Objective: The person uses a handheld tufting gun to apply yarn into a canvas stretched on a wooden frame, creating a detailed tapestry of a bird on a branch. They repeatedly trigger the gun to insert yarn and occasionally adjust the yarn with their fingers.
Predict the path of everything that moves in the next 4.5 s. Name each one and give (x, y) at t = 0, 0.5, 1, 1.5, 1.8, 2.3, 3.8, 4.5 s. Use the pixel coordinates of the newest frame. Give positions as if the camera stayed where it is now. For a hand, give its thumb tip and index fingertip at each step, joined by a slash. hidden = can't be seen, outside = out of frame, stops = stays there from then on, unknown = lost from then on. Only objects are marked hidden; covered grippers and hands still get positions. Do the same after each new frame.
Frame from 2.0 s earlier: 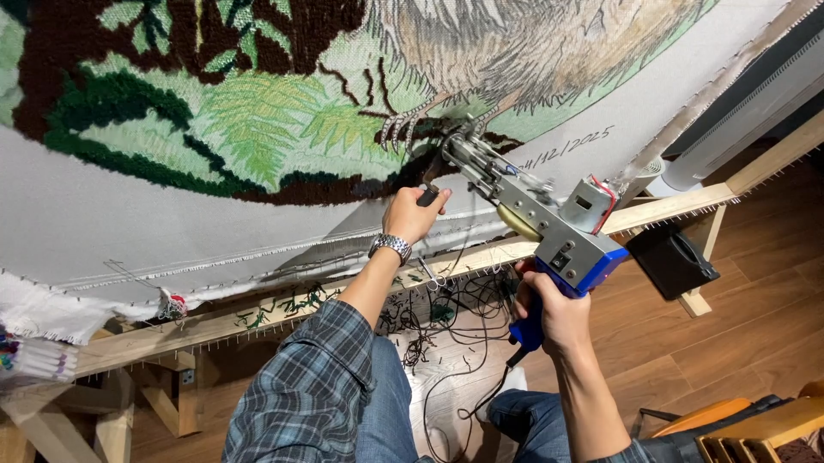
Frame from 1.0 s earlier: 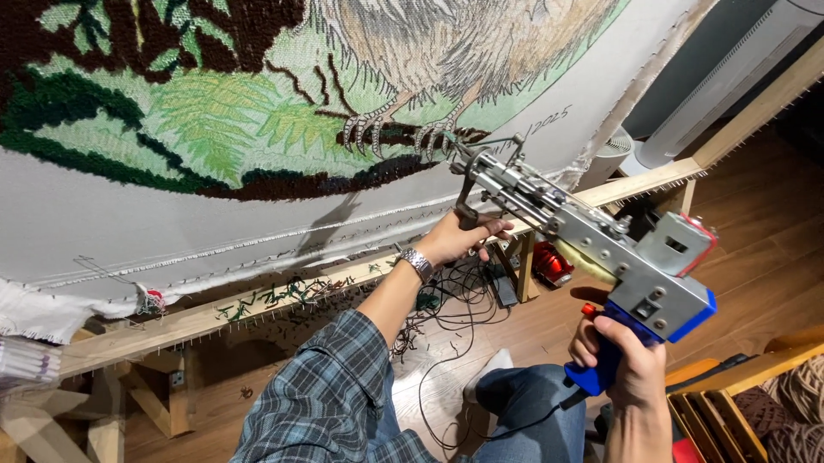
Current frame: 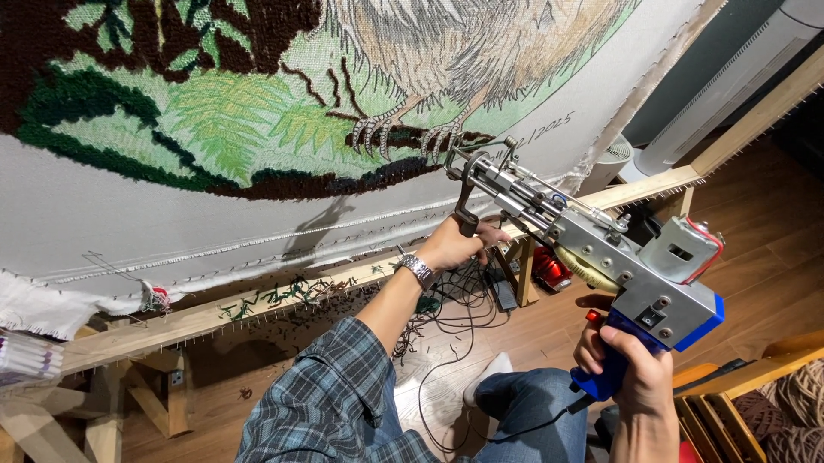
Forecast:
silver and blue tufting gun: (597, 253) (592, 256) (566, 262) (579, 260) (578, 258) (551, 228) (517, 192) (519, 188)
left hand: (485, 245)/(499, 243) (493, 250)/(493, 212) (480, 262)/(478, 269) (491, 255)/(496, 254) (492, 256)/(489, 260) (485, 215)/(469, 211) (460, 185)/(446, 179) (435, 189)/(432, 203)
right hand: (602, 328)/(594, 326) (596, 330)/(577, 306) (579, 338)/(579, 327) (592, 335)/(595, 335) (595, 333)/(593, 333) (554, 298)/(561, 314) (503, 246)/(497, 244) (510, 246)/(502, 242)

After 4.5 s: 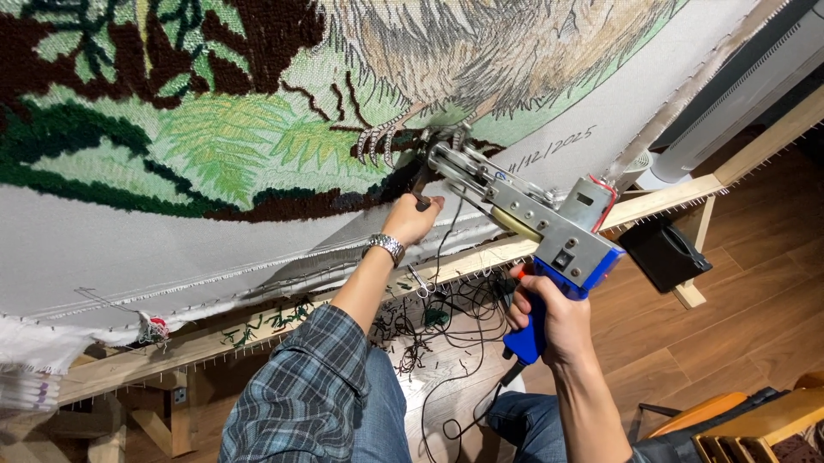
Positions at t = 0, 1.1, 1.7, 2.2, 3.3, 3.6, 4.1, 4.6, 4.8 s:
silver and blue tufting gun: (529, 213) (564, 250) (414, 288) (312, 305) (329, 310) (330, 314) (335, 315) stops
left hand: (439, 210)/(436, 224) (481, 229)/(489, 233) (352, 313)/(349, 324) (258, 345)/(266, 378) (275, 350)/(277, 372) (278, 353)/(276, 366) (279, 351)/(280, 378) (282, 353)/(281, 373) (282, 359)/(284, 380)
right hand: (520, 280)/(512, 275) (562, 326)/(564, 320) (523, 257)/(494, 243) (436, 153)/(435, 151) (443, 181)/(449, 174) (426, 159)/(422, 163) (423, 159)/(420, 163) (420, 162)/(424, 160) (428, 163)/(423, 167)

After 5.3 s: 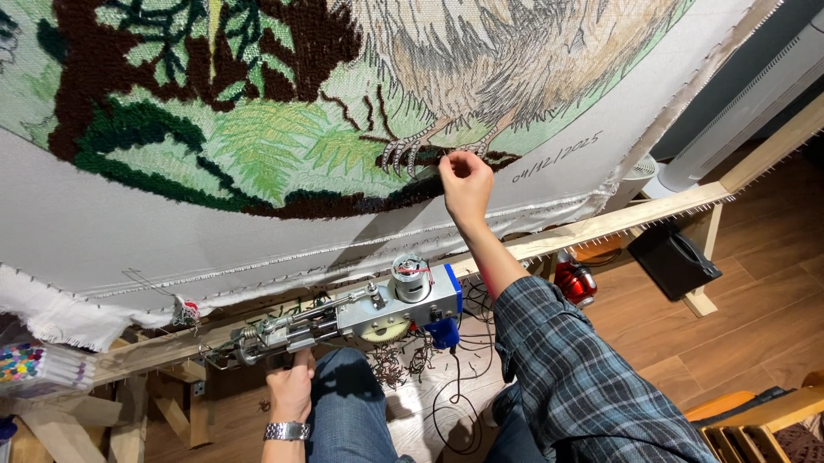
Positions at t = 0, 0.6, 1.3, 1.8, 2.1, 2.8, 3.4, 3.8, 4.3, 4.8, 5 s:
silver and blue tufting gun: (363, 314) (361, 313) (360, 313) (362, 312) (362, 313) (362, 314) (362, 313) (367, 314) (371, 316) (389, 313) (425, 284)
left hand: (309, 349)/(311, 361) (309, 348)/(308, 365) (311, 347)/(307, 366) (311, 346)/(307, 363) (310, 348)/(308, 369) (312, 352)/(310, 375) (310, 349)/(309, 372) (311, 347)/(313, 372) (315, 350)/(316, 370) (330, 339)/(330, 345) (357, 318)/(356, 331)
right hand: (446, 159)/(441, 162) (449, 176)/(451, 166) (455, 177)/(455, 169) (460, 172)/(458, 172) (447, 163)/(446, 164) (451, 164)/(453, 161) (456, 186)/(448, 181) (455, 160)/(455, 162) (443, 181)/(442, 188) (449, 254)/(442, 262) (535, 285)/(490, 291)

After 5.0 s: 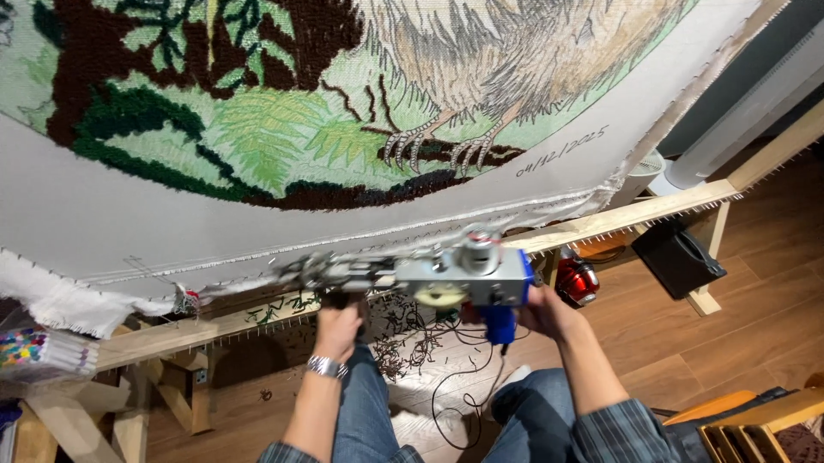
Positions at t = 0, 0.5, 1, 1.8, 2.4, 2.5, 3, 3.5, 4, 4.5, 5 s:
silver and blue tufting gun: (426, 275) (530, 257) (572, 261) (584, 259) (563, 240) (562, 237) (546, 228) (526, 222) (530, 215) (577, 258) (591, 264)
left hand: (358, 307)/(357, 320) (442, 271)/(447, 268) (484, 259)/(481, 254) (504, 252)/(493, 250) (493, 224)/(471, 221) (492, 223)/(471, 229) (464, 208)/(460, 220) (447, 190)/(427, 216) (446, 182)/(424, 208) (507, 225)/(509, 227) (518, 236)/(502, 256)
right hand: (535, 278)/(491, 283) (542, 310)/(547, 313) (580, 319)/(574, 317) (586, 318)/(594, 317) (556, 293)/(556, 297) (554, 293)/(553, 297) (533, 279)/(536, 280) (507, 269)/(505, 274) (512, 266)/(508, 268) (560, 320)/(566, 327) (579, 330)/(574, 316)

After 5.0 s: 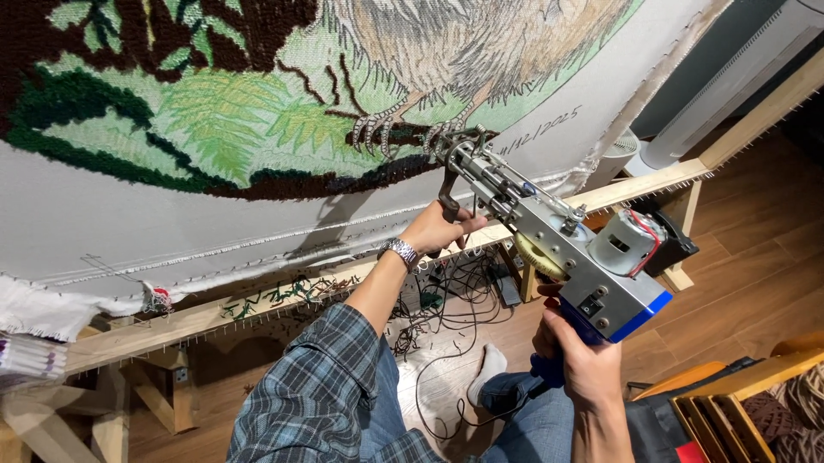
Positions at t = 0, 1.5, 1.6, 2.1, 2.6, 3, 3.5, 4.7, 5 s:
silver and blue tufting gun: (559, 244) (557, 244) (557, 244) (551, 237) (539, 226) (509, 209) (509, 199) (585, 235) (565, 232)
left hand: (489, 220)/(474, 240) (475, 222)/(474, 219) (475, 219)/(483, 226) (471, 227)/(476, 221) (471, 218)/(465, 210) (460, 194)/(454, 187) (456, 185)/(449, 176) (502, 201)/(498, 204) (486, 213)/(483, 218)
right hand: (547, 310)/(542, 297) (551, 314)/(546, 303) (552, 314)/(548, 305) (544, 306)/(539, 295) (529, 293)/(540, 304) (500, 268)/(504, 287) (497, 263)/(495, 260) (574, 312)/(586, 333) (559, 307)/(573, 315)

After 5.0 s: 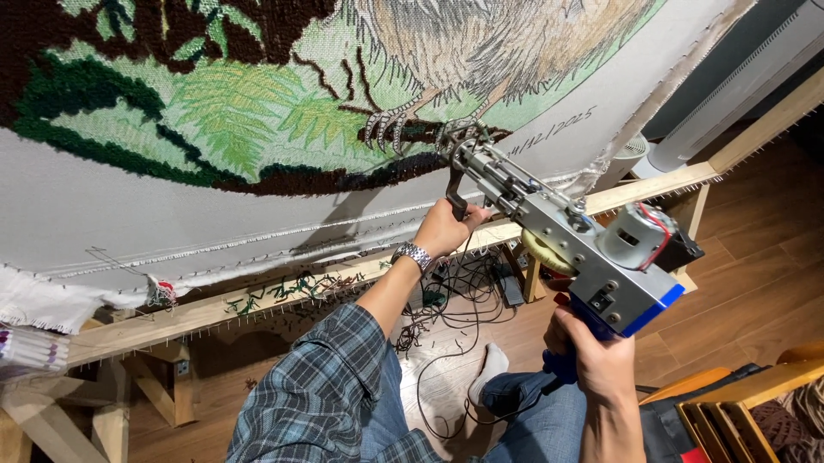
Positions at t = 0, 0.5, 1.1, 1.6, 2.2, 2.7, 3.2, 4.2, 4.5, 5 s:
silver and blue tufting gun: (566, 235) (548, 229) (526, 209) (516, 197) (556, 225) (576, 238) (552, 226) (514, 193) (518, 191) (522, 205)
left hand: (487, 213)/(484, 219) (477, 210)/(470, 217) (469, 199)/(458, 194) (464, 187)/(447, 173) (482, 201)/(479, 198) (500, 212)/(494, 214) (478, 213)/(478, 215) (432, 172)/(446, 169) (427, 173)/(454, 171) (440, 181)/(443, 177)
right hand: (558, 311)/(573, 320) (540, 295)/(541, 293) (508, 268)/(510, 279) (494, 260)/(491, 253) (545, 302)/(539, 284) (572, 315)/(571, 309) (552, 301)/(555, 304) (586, 236)/(568, 192) (602, 229)/(587, 199) (595, 255)/(578, 215)

